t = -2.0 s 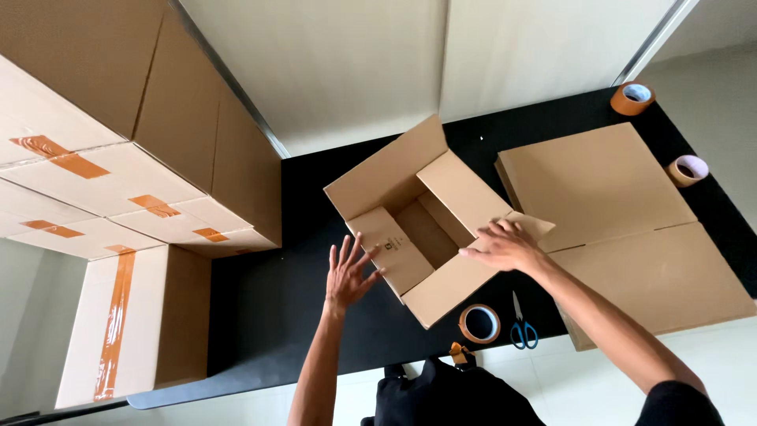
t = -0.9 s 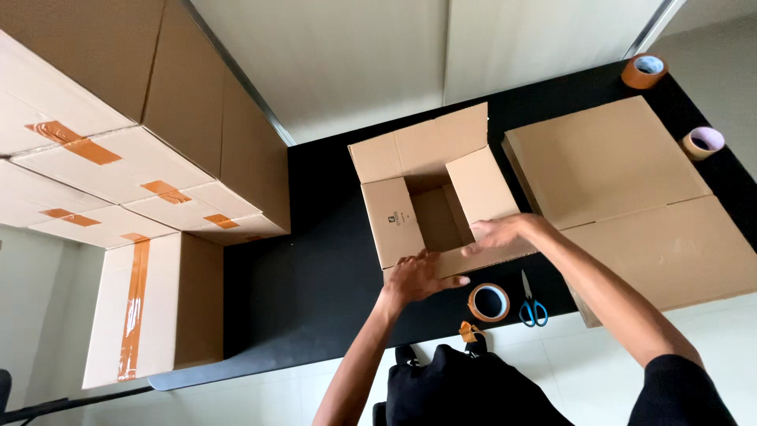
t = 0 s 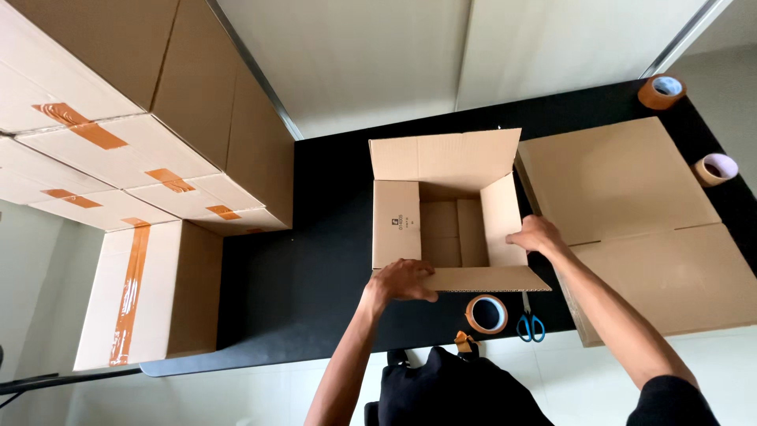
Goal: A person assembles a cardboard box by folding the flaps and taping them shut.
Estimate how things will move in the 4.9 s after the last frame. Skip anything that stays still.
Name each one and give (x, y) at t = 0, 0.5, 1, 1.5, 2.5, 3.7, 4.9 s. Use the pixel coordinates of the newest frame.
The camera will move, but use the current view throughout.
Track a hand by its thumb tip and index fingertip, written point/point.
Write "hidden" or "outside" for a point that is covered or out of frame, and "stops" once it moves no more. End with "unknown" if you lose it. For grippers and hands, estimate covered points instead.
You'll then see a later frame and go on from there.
left hand: (441, 300)/(434, 274) (442, 303)/(433, 276) (442, 297)/(434, 272) (455, 297)/(440, 272) (442, 290)/(440, 253) (427, 274)/(431, 247) (467, 290)/(454, 244)
right hand: (505, 241)/(520, 236) (506, 198)/(513, 205) (499, 201)/(515, 192) (472, 287)/(461, 271) (462, 249)/(456, 206) (469, 270)/(457, 232) (486, 214)/(499, 181)

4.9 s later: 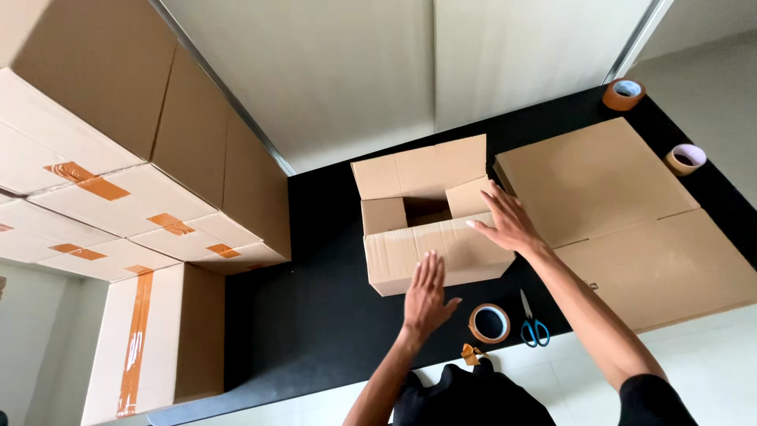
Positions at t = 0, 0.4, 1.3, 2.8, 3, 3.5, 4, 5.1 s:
small cardboard box: (434, 222) (433, 221) (440, 216) (450, 250) (449, 244) (446, 237) stops
left hand: (461, 301)/(443, 257) (472, 314)/(469, 266) (414, 256)/(401, 242) (379, 293)/(391, 250) (404, 315)/(392, 247) (404, 276)/(379, 243) (404, 277)/(400, 249) (410, 267)/(399, 249)
right hand: (470, 224)/(478, 192) (472, 219)/(483, 194) (442, 308)/(452, 261) (435, 297)/(444, 291) (435, 271)/(440, 249) (447, 258)/(445, 234) (424, 281)/(424, 248) (462, 237)/(483, 206)

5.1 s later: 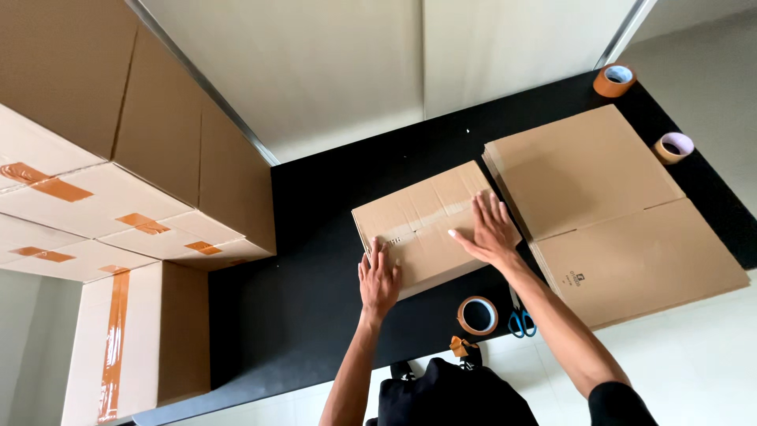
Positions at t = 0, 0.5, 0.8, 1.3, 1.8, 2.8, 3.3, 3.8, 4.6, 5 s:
small cardboard box: (434, 227) (437, 229) (435, 227) (431, 227) (431, 230) (412, 215) (413, 224) (422, 221) (433, 212) (437, 217)
orange packing tape roll: (478, 316) (478, 316) (478, 316) (478, 316) (478, 316) (478, 316) (478, 316) (478, 316) (485, 315) (493, 308)
left hand: (398, 263)/(387, 244) (402, 265)/(387, 246) (406, 264)/(388, 245) (409, 265)/(381, 238) (406, 251)/(382, 241) (420, 259)/(425, 231) (383, 255)/(395, 233) (464, 303)/(446, 269) (465, 309)/(468, 262) (490, 306)/(474, 279)
right hand: (451, 231)/(472, 199) (406, 266)/(400, 234) (459, 226)/(470, 195) (460, 228)/(476, 200) (462, 231)/(478, 202) (451, 256)/(461, 224) (419, 316)/(414, 277) (462, 298)/(442, 258) (477, 331)/(476, 325) (492, 326)/(495, 318)

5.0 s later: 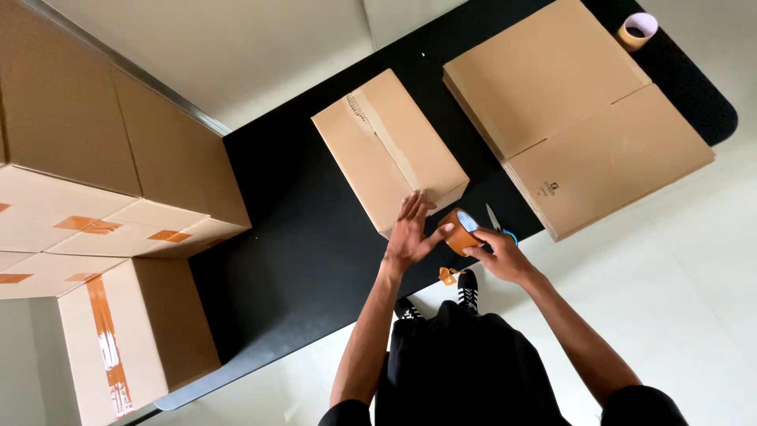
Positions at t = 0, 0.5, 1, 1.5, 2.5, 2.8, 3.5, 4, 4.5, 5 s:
small cardboard box: (389, 151) (388, 154) (386, 155) (394, 155) (379, 150) (371, 163) (376, 230) (391, 216) (419, 201) (394, 212)
orange packing tape roll: (460, 232) (449, 227) (441, 227) (434, 216) (410, 205) (435, 195) (398, 203) (408, 206) (418, 194) (344, 229)
left hand: (455, 230)/(437, 207) (444, 221)/(437, 215) (429, 215)/(430, 215) (408, 209)/(415, 202) (392, 195)/(388, 197) (414, 206)/(410, 204) (378, 210)/(375, 213) (388, 217)/(380, 217) (399, 206)/(398, 207) (331, 242)/(337, 241)
right hand: (462, 249)/(465, 241) (441, 242)/(442, 234) (428, 246)/(436, 233) (427, 239)/(429, 210) (425, 211)/(425, 190) (450, 191)/(434, 173) (414, 203)/(406, 187) (420, 197)/(408, 183) (434, 189)/(423, 168) (364, 221)/(357, 197)

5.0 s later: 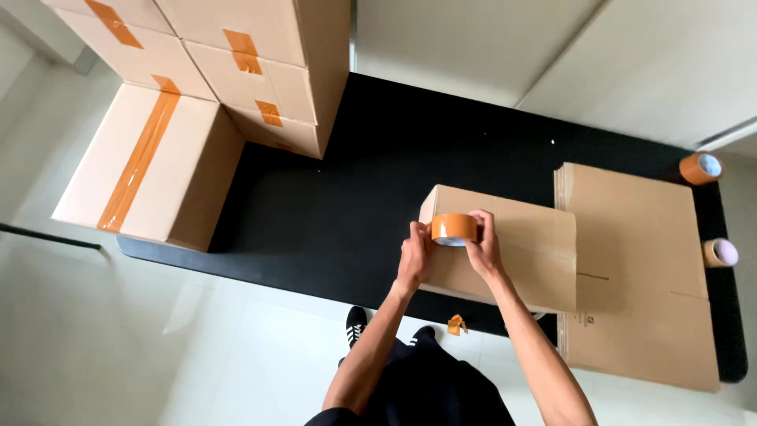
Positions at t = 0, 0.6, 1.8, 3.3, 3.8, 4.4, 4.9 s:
small cardboard box: (499, 248) (489, 247) (483, 249) (490, 251) (497, 253) (503, 255) (458, 242)
orange packing tape roll: (454, 230) (459, 232) (452, 233) (449, 234) (459, 233) (542, 250) (493, 239)
left hand: (424, 231)/(427, 233) (405, 225)/(409, 230) (384, 232)/(382, 237) (452, 261)/(442, 209) (451, 259)/(442, 219) (458, 259)/(447, 217) (412, 245)/(402, 205)
right hand: (460, 235)/(470, 212) (468, 234)/(475, 217) (457, 236)/(467, 217) (450, 242)/(460, 216) (473, 243)/(471, 215) (558, 256)/(563, 232) (502, 245)/(510, 236)

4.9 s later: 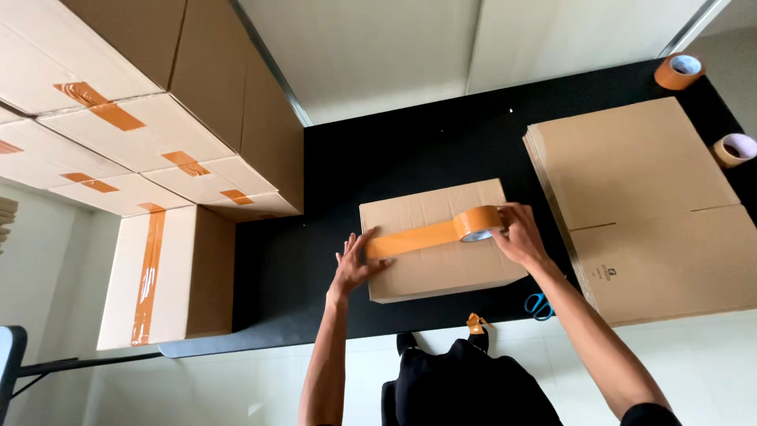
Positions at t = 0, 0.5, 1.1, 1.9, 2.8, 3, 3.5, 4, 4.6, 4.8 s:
orange packing tape roll: (478, 224) (474, 224) (474, 224) (553, 218) (549, 225) (541, 230) (534, 233) stops
left hand: (394, 262)/(376, 227) (393, 256)/(363, 229) (427, 257)/(384, 217) (435, 255)/(389, 217) (436, 256)/(391, 217) (436, 255)/(392, 216) (434, 253)/(393, 217) (527, 282)/(488, 222) (479, 261)/(444, 219) (445, 251)/(410, 220)
right hand: (488, 226)/(493, 215) (485, 228)/(493, 219) (483, 232)/(493, 215) (571, 212)/(568, 193) (561, 229)/(561, 203) (551, 236)/(553, 212) (534, 236)/(540, 218) (518, 250)/(537, 236) (561, 241)/(580, 219) (535, 224)/(551, 196)

